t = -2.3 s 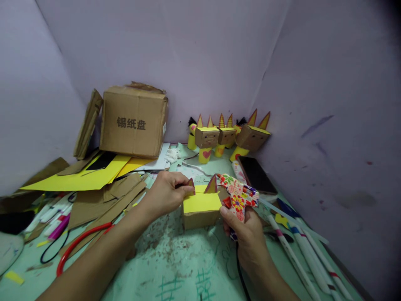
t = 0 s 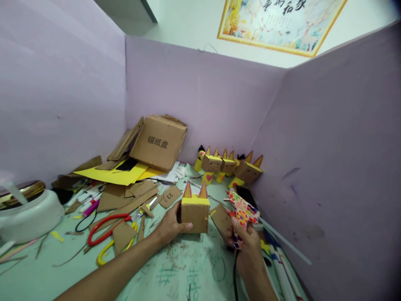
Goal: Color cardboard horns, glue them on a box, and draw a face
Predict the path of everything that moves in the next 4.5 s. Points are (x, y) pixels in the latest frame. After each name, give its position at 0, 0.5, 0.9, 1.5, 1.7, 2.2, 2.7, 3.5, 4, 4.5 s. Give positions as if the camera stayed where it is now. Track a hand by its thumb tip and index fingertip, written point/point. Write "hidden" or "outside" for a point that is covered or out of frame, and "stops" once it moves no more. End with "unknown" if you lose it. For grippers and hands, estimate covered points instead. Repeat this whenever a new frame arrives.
yellow-topped cardboard box with horns: (195, 214) (195, 215) (196, 216) (196, 219) (197, 221) (195, 220) (196, 220) (184, 210) (186, 214) (190, 220)
floral-patterned hot glue gun: (243, 212) (247, 212) (247, 211) (242, 211) (244, 212) (240, 212) (241, 213) (233, 209) (203, 189) (203, 192)
left hand: (195, 227)/(192, 202) (194, 228)/(192, 203) (194, 228)/(191, 203) (192, 224)/(189, 203) (192, 228)/(188, 206) (193, 232)/(186, 206) (192, 232)/(188, 207) (184, 220)/(173, 200) (185, 225)/(175, 203) (184, 233)/(180, 205)
right hand: (232, 216)/(230, 212) (235, 215)/(233, 214) (236, 216)/(234, 213) (231, 214)/(230, 215) (234, 215)/(233, 215) (230, 218)/(228, 214) (229, 221)/(227, 218) (223, 212)/(225, 214) (200, 189)/(200, 189) (210, 195)/(211, 189)

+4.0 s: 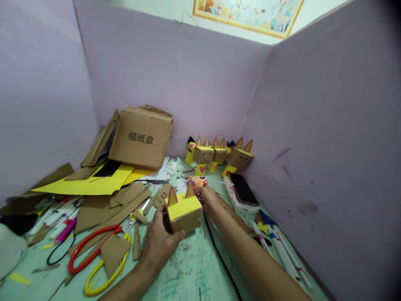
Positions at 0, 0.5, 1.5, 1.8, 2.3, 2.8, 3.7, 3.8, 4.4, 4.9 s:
yellow-topped cardboard box with horns: (184, 214) (190, 220) (194, 219) (203, 221) (200, 222) (198, 230) stops
left hand: (185, 227)/(171, 205) (185, 236)/(177, 205) (192, 229)/(188, 211) (191, 231)/(190, 208) (189, 233)/(182, 204) (185, 236)/(180, 201) (192, 206)/(193, 210) (191, 205)/(193, 210) (192, 205)/(192, 212) (193, 239)/(195, 202)
right hand: (194, 183)/(195, 183) (207, 189)/(208, 182) (214, 238)/(208, 202) (215, 228)/(213, 204) (217, 227)/(212, 201) (224, 209)/(231, 190) (208, 206)/(214, 183) (208, 206)/(214, 183) (208, 208)/(214, 185) (230, 213)/(236, 192)

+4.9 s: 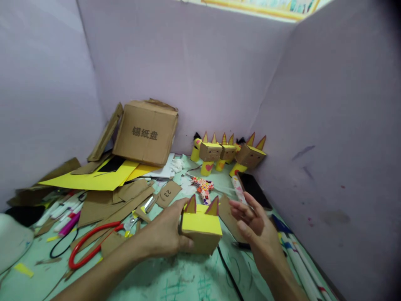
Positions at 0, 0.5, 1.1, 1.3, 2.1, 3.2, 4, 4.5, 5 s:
yellow-topped cardboard box with horns: (201, 231) (219, 212) (235, 203) (238, 202) (234, 206) (196, 231) (189, 243) (210, 220) (250, 207)
scissors with red and yellow handles: (123, 227) (123, 227) (122, 232) (124, 230) (117, 194) (161, 213) (161, 215) (150, 207) (160, 227)
left hand: (194, 244)/(198, 203) (221, 235)/(202, 203) (90, 275)/(117, 233) (96, 265)/(119, 231) (126, 188)/(131, 188) (181, 226)/(173, 218) (181, 231)/(176, 219) (166, 211)/(162, 211) unknown
right hand: (238, 217)/(245, 193) (222, 224)/(222, 202) (241, 211)/(238, 197) (241, 211)/(238, 197) (246, 210)/(240, 193) (211, 229)/(202, 204) (201, 247)/(202, 212) (222, 218)/(214, 205) (263, 210)/(258, 194)

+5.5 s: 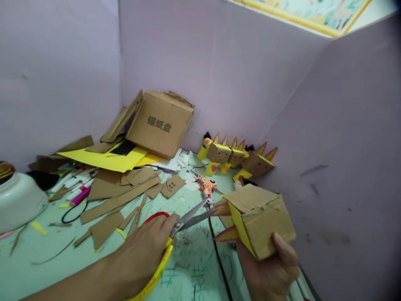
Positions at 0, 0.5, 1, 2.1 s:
scissors with red and yellow handles: (170, 236) (185, 230) stops
left hand: (170, 238)/(180, 222) (179, 240)/(191, 217) (179, 238)/(191, 218) (176, 242)/(192, 218)
right hand: (274, 230)/(272, 209) (282, 232)/(277, 212) (277, 235)/(274, 214) (277, 236)/(273, 213)

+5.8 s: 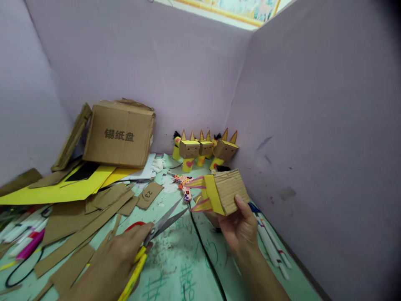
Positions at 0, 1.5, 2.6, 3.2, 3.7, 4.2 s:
yellow-topped cardboard box with horns: (226, 193) (222, 202) (222, 203) (220, 197) (216, 194) (217, 191)
scissors with red and yellow handles: hidden (155, 255) (153, 260) (141, 247) (140, 242) (135, 235)
right hand: (235, 194)/(233, 183) (229, 207)/(231, 188) (234, 209)/(234, 191) (230, 196)/(226, 183) (229, 192)/(222, 183) (236, 190)/(225, 182)

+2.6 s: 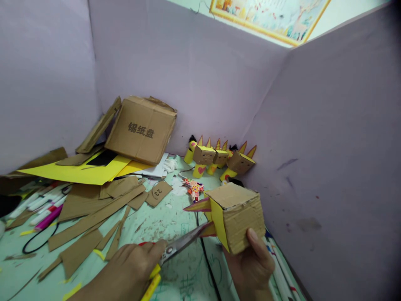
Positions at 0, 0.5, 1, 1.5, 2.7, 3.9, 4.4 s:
yellow-topped cardboard box with horns: (235, 217) (234, 211) (231, 207) (232, 204) (187, 240) (189, 236) (199, 217)
scissors with red and yellow handles: (158, 261) (149, 245) (150, 239) (145, 231) (156, 217) stops
left hand: (148, 268)/(166, 252) (145, 257)/(155, 256) (153, 241)/(160, 239) (155, 226)/(157, 222) (170, 244)/(174, 208) (179, 247)/(176, 214) (181, 225)/(178, 218)
right hand: (249, 227)/(249, 208) (247, 213)/(241, 198) (247, 208)/(238, 197) (254, 208)/(241, 197) (216, 242)/(214, 199) (199, 260)/(198, 206) (214, 223)/(208, 203)

